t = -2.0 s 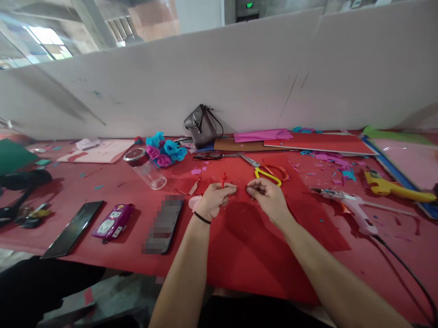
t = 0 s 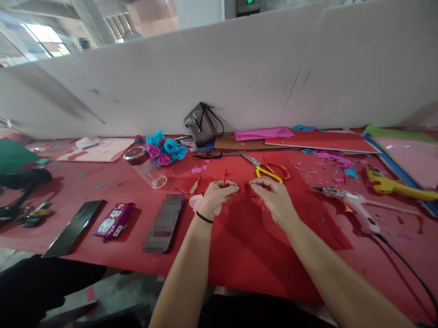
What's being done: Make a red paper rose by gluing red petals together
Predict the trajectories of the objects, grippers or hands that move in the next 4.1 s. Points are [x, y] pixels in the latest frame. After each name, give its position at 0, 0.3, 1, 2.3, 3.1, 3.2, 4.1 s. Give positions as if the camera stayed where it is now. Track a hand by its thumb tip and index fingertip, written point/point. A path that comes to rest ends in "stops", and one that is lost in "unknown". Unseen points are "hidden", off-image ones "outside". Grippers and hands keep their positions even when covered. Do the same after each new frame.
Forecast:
red paper rose on a stem: [225, 178] [228, 178] [229, 178] [234, 181] [248, 193] [249, 195] [259, 196]
red paper petal: [244, 189] [242, 191] [243, 190] [244, 201] [285, 243] stops
pink hot glue gun: [355, 203] [355, 203] [355, 203] [355, 203] [355, 203] [355, 203] [321, 227]
left hand: [241, 188]/[237, 191] [242, 189]/[239, 192] [244, 189]/[239, 190] [245, 191]/[242, 191] [272, 207]/[260, 208] [271, 209]/[260, 208] [265, 215]/[264, 211]
right hand: [251, 185]/[249, 186] [247, 192]/[244, 194] [248, 191]/[245, 192] [257, 187]/[250, 192] [330, 208]/[327, 208] [349, 209]/[354, 206] [314, 237]/[313, 234]

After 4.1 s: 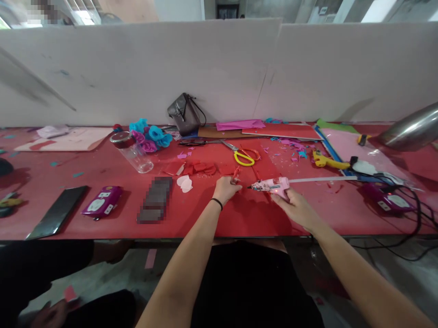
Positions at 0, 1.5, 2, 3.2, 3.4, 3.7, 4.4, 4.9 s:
red paper rose on a stem: [235, 174] [236, 175] [236, 176] [223, 163] [221, 162] [226, 163] [230, 163] [229, 163]
red paper petal: [246, 190] [246, 190] [246, 190] [236, 157] [232, 156] [237, 150] stops
pink hot glue gun: [276, 188] [274, 183] [284, 179] [291, 173] stops
left hand: [240, 188]/[240, 185] [240, 189]/[238, 184] [240, 189]/[239, 183] [223, 169]/[226, 174] [223, 168]/[224, 173] [229, 167]/[228, 172] stops
right hand: [271, 195]/[272, 196] [268, 191]/[268, 186] [278, 185]/[281, 190] [243, 159]/[243, 160] [239, 160]/[240, 161] [238, 161]/[239, 161] stops

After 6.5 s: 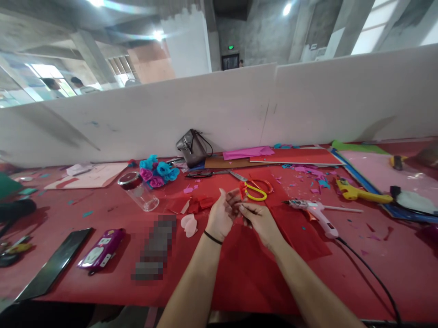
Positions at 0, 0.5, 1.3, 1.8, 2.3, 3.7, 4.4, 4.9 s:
red paper rose on a stem: [242, 192] [239, 194] [239, 195] [239, 197] [239, 198] [233, 201] [236, 196] [236, 196]
left hand: [224, 187]/[238, 192] [237, 197]/[235, 196] [241, 200]/[238, 199] [242, 201]/[240, 204] [241, 205]/[237, 208] [241, 209]/[238, 205] [241, 205]/[243, 207] [241, 206]/[238, 209]
right hand: [239, 206]/[234, 209] [240, 207]/[235, 207] [238, 209]/[234, 214] [237, 210]/[234, 217] [235, 212]/[235, 220] [234, 213]/[233, 220] [236, 210]/[237, 219] [236, 211]/[232, 213]

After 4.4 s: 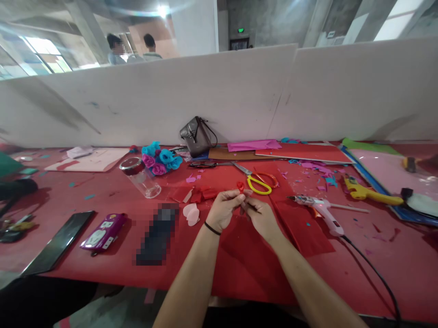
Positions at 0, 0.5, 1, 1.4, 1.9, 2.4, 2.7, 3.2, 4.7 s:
red paper rose on a stem: [241, 188] [241, 188] [241, 189] [241, 190] [242, 190] [243, 193] [239, 188] [247, 191] [250, 189]
left hand: [247, 197]/[248, 200] [247, 199]/[242, 201] [246, 198]/[242, 199] [247, 200]/[245, 201] [246, 199]/[245, 199] [246, 197]/[245, 194] [243, 194]/[242, 192] [250, 198]/[249, 201] [255, 200]/[251, 206]
right hand: [240, 202]/[240, 212] [240, 203]/[235, 205] [241, 203]/[236, 207] [242, 203]/[236, 200] [243, 203]/[236, 202] [246, 204]/[243, 195] [254, 198]/[250, 197] [252, 197]/[252, 195] [248, 197]/[249, 197]

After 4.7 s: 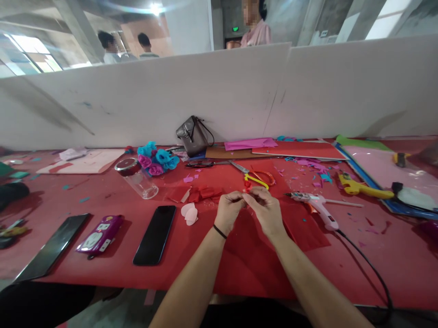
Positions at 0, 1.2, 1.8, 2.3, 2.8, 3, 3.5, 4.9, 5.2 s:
red paper rose on a stem: [247, 187] [241, 195] [243, 194] [240, 194] [242, 194] stops
left hand: [252, 197]/[249, 203] [235, 192]/[235, 197] [237, 190]/[238, 188] [235, 191]/[233, 197] [237, 190]/[236, 197] [236, 192]/[235, 196] [238, 191]/[237, 198] [237, 189]/[237, 181] [239, 194]/[238, 182]

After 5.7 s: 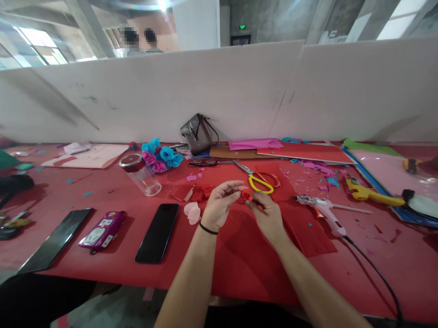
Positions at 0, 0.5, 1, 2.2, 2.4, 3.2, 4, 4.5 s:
left hand: [242, 194]/[241, 182] [251, 201]/[253, 200] [241, 202]/[248, 198] [250, 201]/[251, 200] [251, 201]/[251, 201] stops
right hand: [246, 201]/[244, 201] [249, 197]/[248, 197] [256, 194]/[255, 196] [259, 194]/[257, 199] [258, 193]/[257, 198] [253, 196]/[253, 200] [253, 195]/[255, 199] [257, 196]/[258, 199]

